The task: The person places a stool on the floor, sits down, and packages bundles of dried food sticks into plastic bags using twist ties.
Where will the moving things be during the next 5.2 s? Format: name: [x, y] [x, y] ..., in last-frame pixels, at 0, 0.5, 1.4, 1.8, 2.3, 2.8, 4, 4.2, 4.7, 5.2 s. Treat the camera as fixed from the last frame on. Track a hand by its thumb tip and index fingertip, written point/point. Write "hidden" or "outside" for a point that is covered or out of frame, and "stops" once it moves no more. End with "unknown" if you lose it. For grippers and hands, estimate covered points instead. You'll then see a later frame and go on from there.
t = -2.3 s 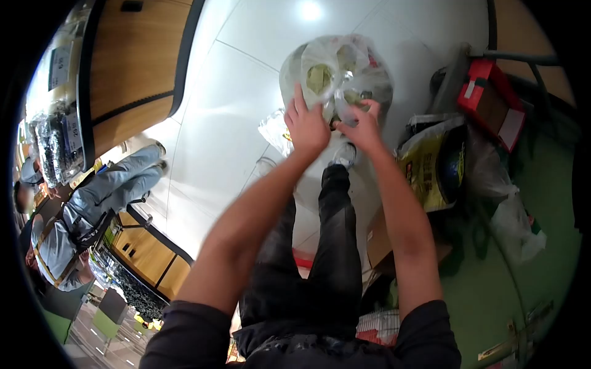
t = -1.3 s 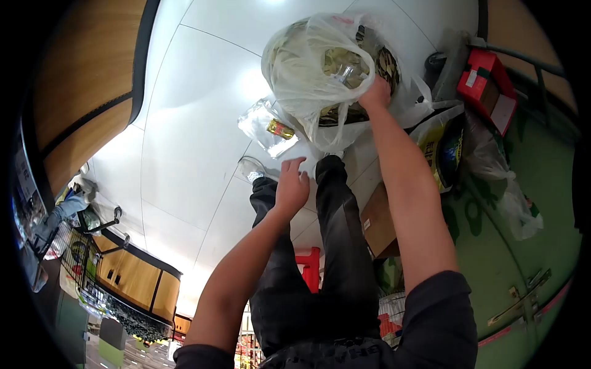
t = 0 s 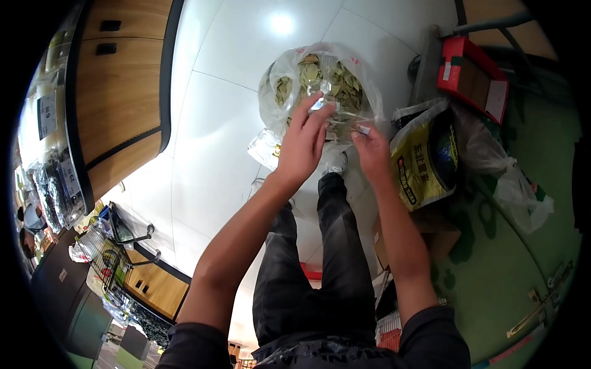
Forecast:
clear pouch with blue-white label: [340, 115] [324, 120] [299, 129] [322, 132] [325, 124] hidden hidden hidden hidden hidden
left hand: [322, 125]/[332, 106] [311, 154]/[322, 150] [283, 171]/[289, 145] [290, 183]/[290, 161] [270, 257]/[274, 255] [235, 305]/[241, 302] [142, 274]/[144, 273] [138, 268]/[139, 268] [115, 260]/[118, 259] [107, 254]/[110, 252]
right hand: [353, 133]/[351, 124] [358, 147]/[351, 135] [334, 147]/[332, 134] [359, 114]/[361, 108] [325, 134]/[324, 127] [210, 259]/[212, 252] [96, 215]/[99, 212] [68, 220]/[72, 217] [47, 209]/[57, 203] [47, 212]/[56, 205]

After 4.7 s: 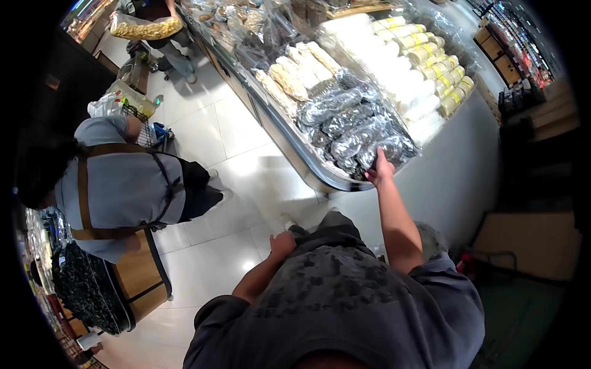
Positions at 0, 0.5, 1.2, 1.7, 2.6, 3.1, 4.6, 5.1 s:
left hand: [291, 239]/[290, 239] [282, 222]/[281, 223] [336, 193]/[332, 184] [347, 232]/[348, 227] [297, 304]/[293, 299] [298, 328]/[299, 325] [233, 252]/[231, 251] [239, 158]/[239, 160]
right hand: [380, 146]/[377, 159] [379, 147]/[378, 159] [391, 163]/[389, 167] [379, 224]/[376, 226] [376, 304]/[374, 303] [334, 332]/[337, 330] [242, 273]/[250, 270] [229, 157]/[237, 168]

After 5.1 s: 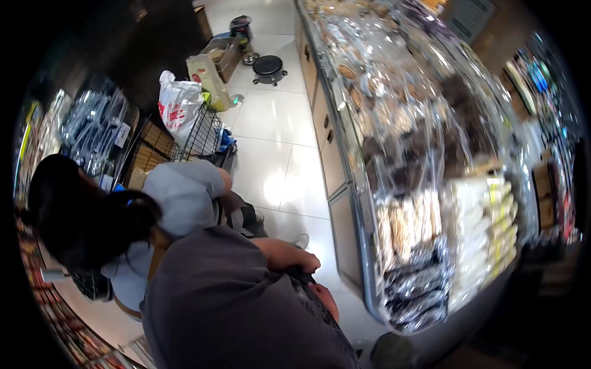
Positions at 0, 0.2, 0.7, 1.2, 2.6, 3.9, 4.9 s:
black round rolling stool: [268, 66] [268, 66] [268, 66] [268, 66] [260, 51] [290, 134] [310, 295]
left hand: [311, 275]/[309, 271] [315, 234]/[318, 232] [291, 120]/[287, 125] [240, 69]/[240, 73] [258, 40]/[258, 43] [305, 119]/[319, 128] [330, 293]/[343, 296]
right hand: [309, 283]/[309, 291] [318, 240]/[320, 250] [302, 125]/[303, 131] [278, 51]/[278, 55] [266, 49]/[271, 59] [270, 131]/[264, 145] [286, 297]/[280, 300]

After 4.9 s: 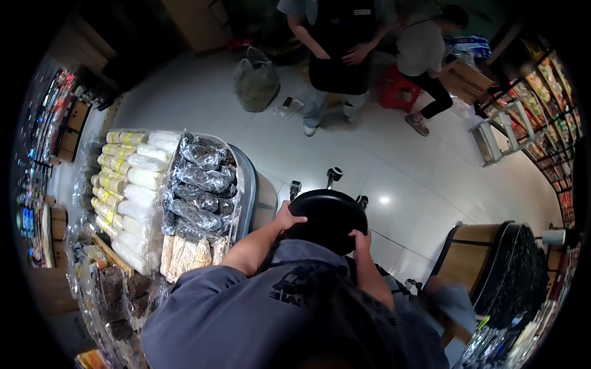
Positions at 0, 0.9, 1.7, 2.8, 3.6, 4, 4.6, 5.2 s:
black round rolling stool: [327, 220] [301, 121] [288, 82] [304, 96] [296, 93] [304, 106] [282, 104] hidden
left hand: [307, 219]/[294, 204] [287, 152]/[277, 157] [280, 101]/[270, 109] [299, 113]/[288, 114] [232, 140]/[232, 142] [261, 112]/[262, 112] [242, 122]/[242, 122] [237, 127]/[235, 127]
right hand: [351, 233]/[359, 227] [320, 126]/[326, 122] [304, 83]/[309, 86] [307, 91]/[309, 92] [290, 104]/[297, 103] [299, 106]/[313, 103] [283, 107]/[290, 107] [277, 78]/[279, 72]

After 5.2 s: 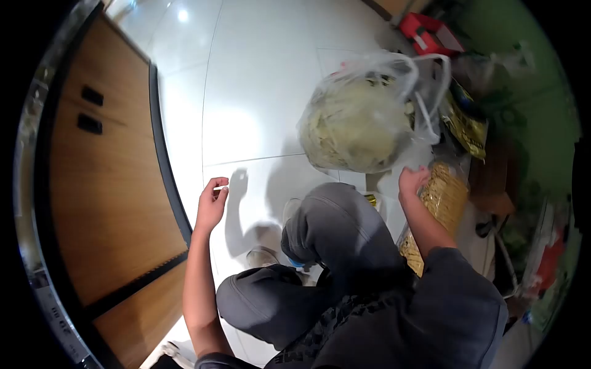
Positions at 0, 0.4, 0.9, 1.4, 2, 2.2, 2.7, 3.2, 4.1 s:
large plastic bag of bay leaves: [362, 118] [362, 118] [366, 111] [361, 119] [359, 129] [359, 130] [348, 154] stops
left hand: [226, 188]/[227, 181] [335, 174]/[337, 159] [402, 129]/[398, 113] [358, 110]/[355, 86] [341, 130]/[343, 121] [344, 141]/[346, 130] [350, 190]/[350, 181] [354, 216]/[355, 205] [357, 227]/[362, 216]
right hand: [405, 168]/[420, 165] [417, 154]/[417, 144] [400, 173]/[402, 170] [423, 175]/[431, 162] [472, 206]/[448, 200] [474, 200]/[453, 197] [409, 299]/[397, 309] [407, 301]/[394, 310] [392, 322]/[379, 323]

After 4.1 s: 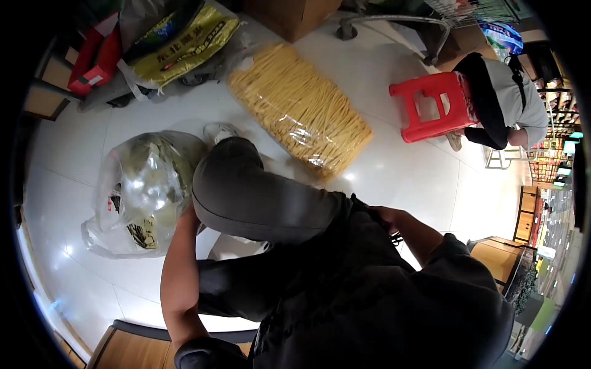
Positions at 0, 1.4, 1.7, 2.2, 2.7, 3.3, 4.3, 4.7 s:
left hand: [212, 201]/[208, 187] [379, 214]/[368, 199] [377, 217]/[367, 203] [379, 220]/[370, 203] [380, 213]/[371, 199] [376, 217]/[381, 211] [370, 224]/[372, 225] [385, 217]/[387, 212]
right hand: [365, 207]/[356, 221] [386, 206]/[382, 212] [381, 229]/[372, 217] [380, 228]/[378, 222] [384, 220]/[375, 221] [392, 215]/[382, 209] [383, 213]/[375, 217] [383, 212]/[378, 221]

